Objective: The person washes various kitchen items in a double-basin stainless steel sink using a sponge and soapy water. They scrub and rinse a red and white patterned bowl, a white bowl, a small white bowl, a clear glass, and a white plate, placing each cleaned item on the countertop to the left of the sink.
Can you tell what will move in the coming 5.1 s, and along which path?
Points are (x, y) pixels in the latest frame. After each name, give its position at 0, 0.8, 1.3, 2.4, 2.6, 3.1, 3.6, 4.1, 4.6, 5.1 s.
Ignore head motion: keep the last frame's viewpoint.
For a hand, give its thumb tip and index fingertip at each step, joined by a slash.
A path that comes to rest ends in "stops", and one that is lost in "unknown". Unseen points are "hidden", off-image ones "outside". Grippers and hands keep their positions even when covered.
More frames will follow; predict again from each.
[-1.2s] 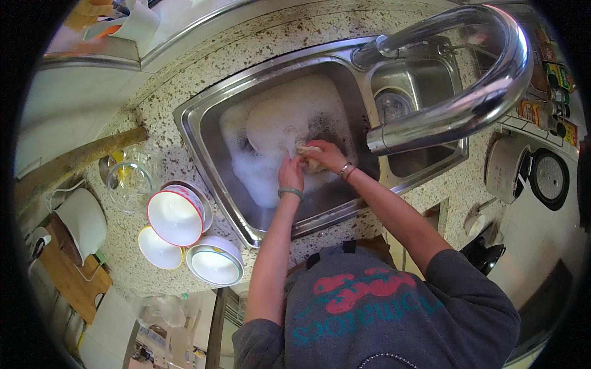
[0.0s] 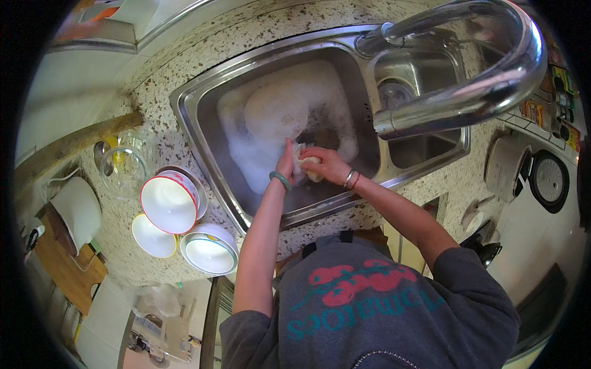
yellowish dish sponge: (311, 167) (299, 162) (301, 167) (336, 139) (336, 139) (336, 139) (325, 125) (301, 121) (265, 136) (295, 119)
small clear cup: (297, 157) (293, 153) (293, 157) (301, 156) (312, 148) hidden hidden hidden hidden hidden
white plate with red flowers: (276, 113) (276, 113) (276, 113) (276, 113) (276, 113) (276, 113) (272, 113) (274, 120) (279, 138) (276, 137)
left hand: (288, 139)/(304, 147) (282, 143)/(300, 146) (283, 147)/(300, 150) (282, 136)/(303, 144) (298, 131)/(302, 139) (257, 129)/(236, 124) (255, 135)/(243, 130) (266, 145)/(252, 140) (255, 146)/(249, 144) (258, 148)/(249, 144)
right hand: (305, 166)/(303, 158) (297, 161)/(296, 158) (296, 172)/(297, 168) (309, 167)/(305, 149) (316, 152)/(322, 145) (393, 113)/(401, 103) (322, 138)/(320, 121) (307, 128)/(306, 111) (265, 146)/(261, 137) (294, 130)/(293, 124)

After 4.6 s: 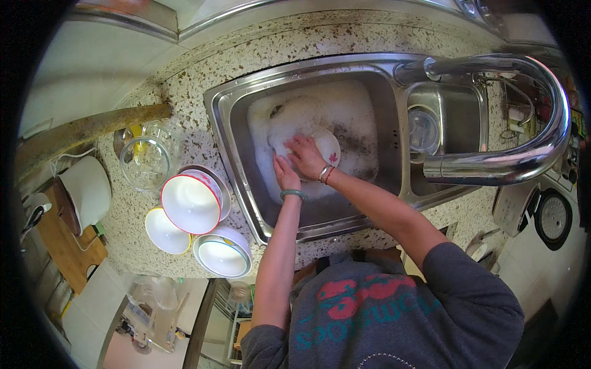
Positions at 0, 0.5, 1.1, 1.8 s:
yellowish dish sponge: (295, 148) (327, 136) (316, 162) (294, 166)
right hand: (290, 156)/(288, 147) (320, 144)/(320, 139) (321, 173)/(317, 165) (299, 176)/(295, 169)

